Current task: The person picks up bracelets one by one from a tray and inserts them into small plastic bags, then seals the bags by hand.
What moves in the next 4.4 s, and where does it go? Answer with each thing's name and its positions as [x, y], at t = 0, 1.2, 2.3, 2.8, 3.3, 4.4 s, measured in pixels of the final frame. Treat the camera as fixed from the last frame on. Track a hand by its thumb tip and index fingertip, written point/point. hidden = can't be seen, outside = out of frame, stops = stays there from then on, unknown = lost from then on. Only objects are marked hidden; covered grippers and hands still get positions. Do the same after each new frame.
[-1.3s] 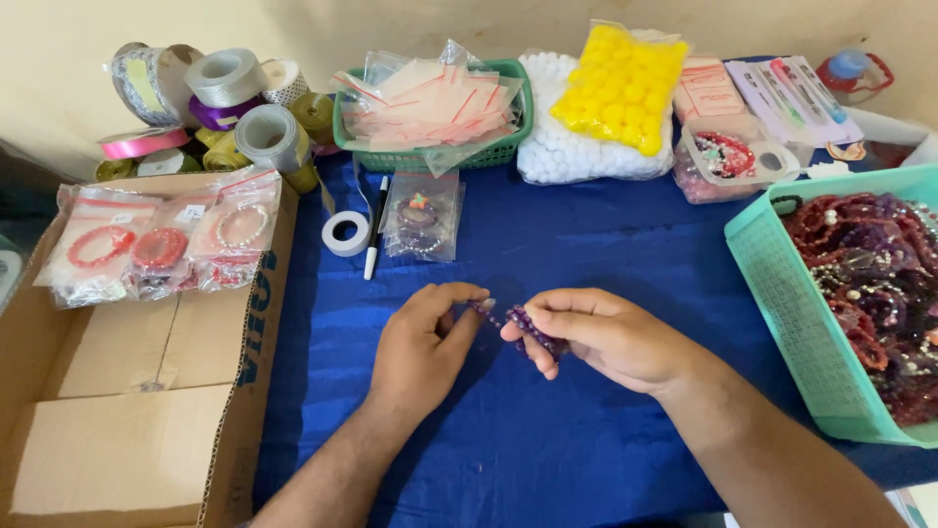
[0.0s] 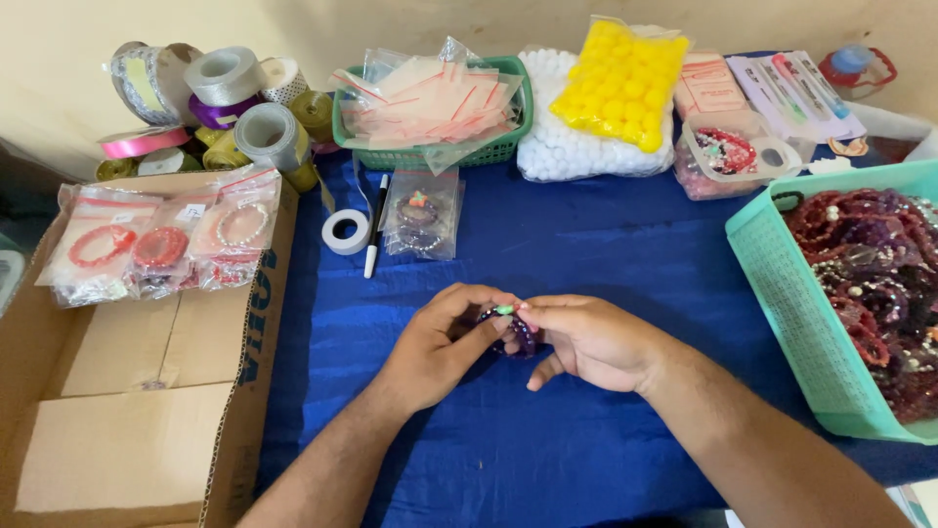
purple beaded bracelet: [510, 329] [512, 353] [519, 338] [509, 337] [505, 338] [546, 323]
left hand: [502, 324]/[509, 307] [499, 330]/[508, 309] [496, 332]/[493, 311] [474, 225]/[464, 216] [452, 144]/[444, 140] [510, 304]/[498, 311]
right hand: [528, 306]/[504, 323] [526, 331]/[528, 283] [519, 382]/[506, 303] [514, 374]/[500, 313] [513, 374]/[503, 315] [537, 354]/[519, 296]

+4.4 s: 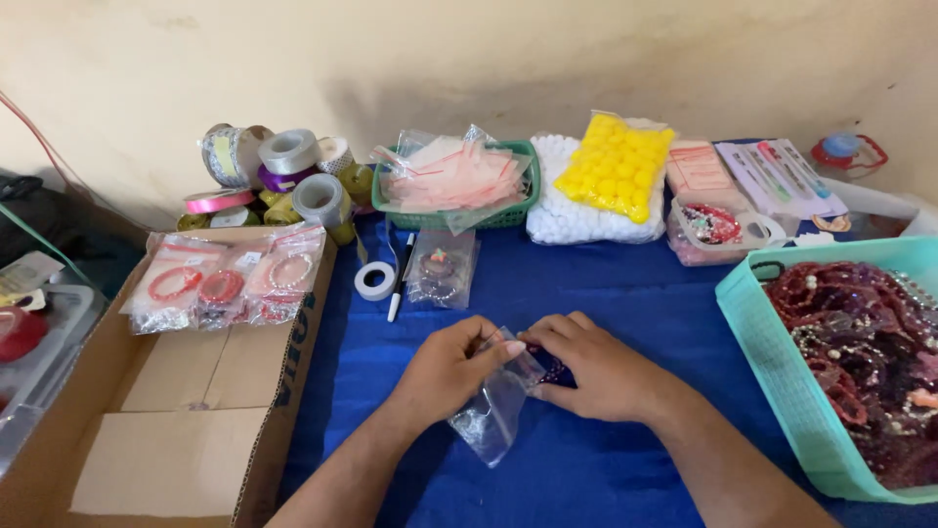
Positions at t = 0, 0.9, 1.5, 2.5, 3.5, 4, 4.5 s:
purple beaded bracelet: [548, 367] [529, 365] [529, 365] [526, 355] [522, 364] [525, 361] [534, 351]
small clear plastic bag: [492, 408] [479, 414] [481, 395] [469, 396] [482, 423] [491, 416] [487, 412]
left hand: [514, 347]/[504, 354] [493, 357]/[494, 362] [482, 348]/[483, 351] [482, 354]/[476, 350] [507, 376]/[500, 366] [509, 377]/[509, 368] [497, 362]/[506, 357]
right hand: [540, 396]/[525, 340] [516, 384]/[519, 383] [530, 356]/[525, 327] [525, 371]/[535, 355] [520, 382]/[506, 356] [538, 352]/[518, 328] [534, 354]/[520, 332]

